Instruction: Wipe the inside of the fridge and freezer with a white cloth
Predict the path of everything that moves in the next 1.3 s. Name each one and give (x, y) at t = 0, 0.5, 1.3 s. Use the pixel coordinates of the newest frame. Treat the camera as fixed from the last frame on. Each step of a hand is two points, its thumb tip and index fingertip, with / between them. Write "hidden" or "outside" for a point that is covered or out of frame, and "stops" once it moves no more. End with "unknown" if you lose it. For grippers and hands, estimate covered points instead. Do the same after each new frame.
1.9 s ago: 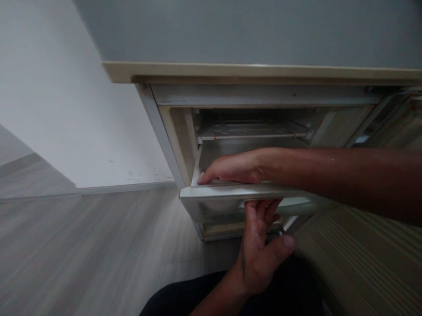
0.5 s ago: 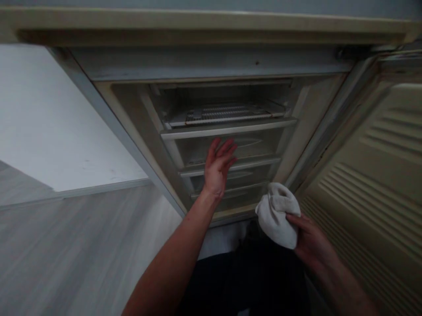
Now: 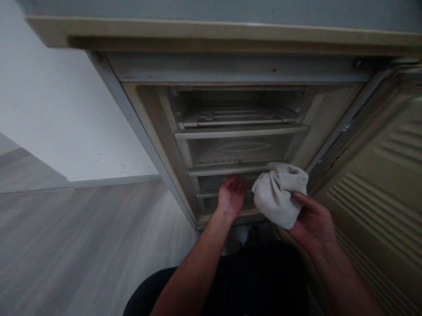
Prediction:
white cloth: (280, 193) (287, 172) (207, 201)
translucent freezer drawer: (236, 180) (235, 182) (238, 214)
left hand: (234, 179)/(234, 178) (230, 183)/(228, 180) (235, 238)/(234, 223)
right hand: (292, 193)/(285, 181) (281, 183)/(281, 173) (222, 220)/(207, 212)

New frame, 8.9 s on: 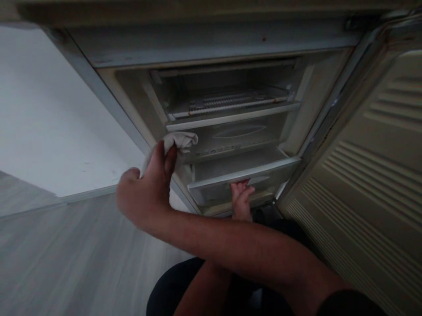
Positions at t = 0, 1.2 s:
white cloth: (175, 145) (254, 188)
translucent freezer drawer: (243, 178) (233, 166)
right hand: (134, 172)/(162, 141) (258, 193)/(257, 180)

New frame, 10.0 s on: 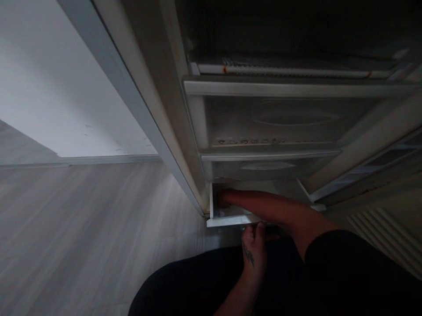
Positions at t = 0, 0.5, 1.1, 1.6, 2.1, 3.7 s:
white cloth: hidden (218, 192) (243, 191) (314, 236) (298, 186) (213, 194)
translucent freezer drawer: (260, 219) (261, 217) (264, 216) (261, 201) (259, 193) (259, 193)
left hand: (261, 221)/(265, 223) (258, 217)/(260, 219) (260, 217)/(262, 217) (260, 193)/(261, 197) (236, 213)/(233, 210) unknown

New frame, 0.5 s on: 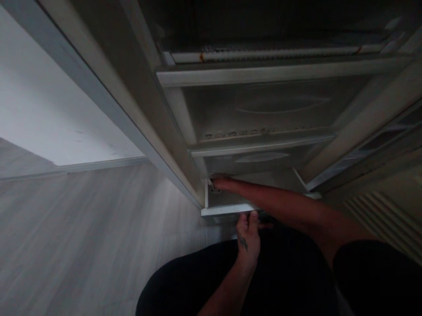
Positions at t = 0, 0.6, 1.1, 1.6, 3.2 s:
white cloth: (214, 187) (238, 184) (311, 222) (294, 175) (209, 190)
translucent freezer drawer: (257, 209) (260, 207) (257, 193) (254, 185) (254, 185)
left hand: (254, 209)/(258, 210) (257, 208)/(260, 208) (256, 185)/(258, 188) (233, 206)/(230, 204) unknown
right hand: (207, 190)/(208, 192) (248, 192)/(241, 188) (317, 229)/(313, 222) (284, 183)/(291, 176) (184, 200)/(198, 188)

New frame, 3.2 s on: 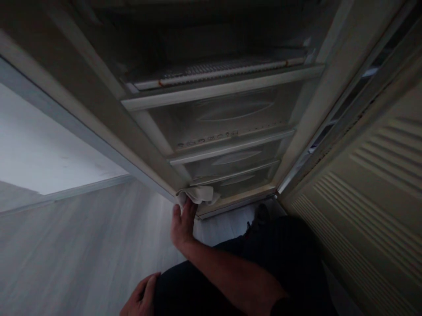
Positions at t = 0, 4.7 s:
white cloth: (197, 195) (291, 181)
right hand: (173, 208)/(187, 195) (307, 198)/(292, 192)

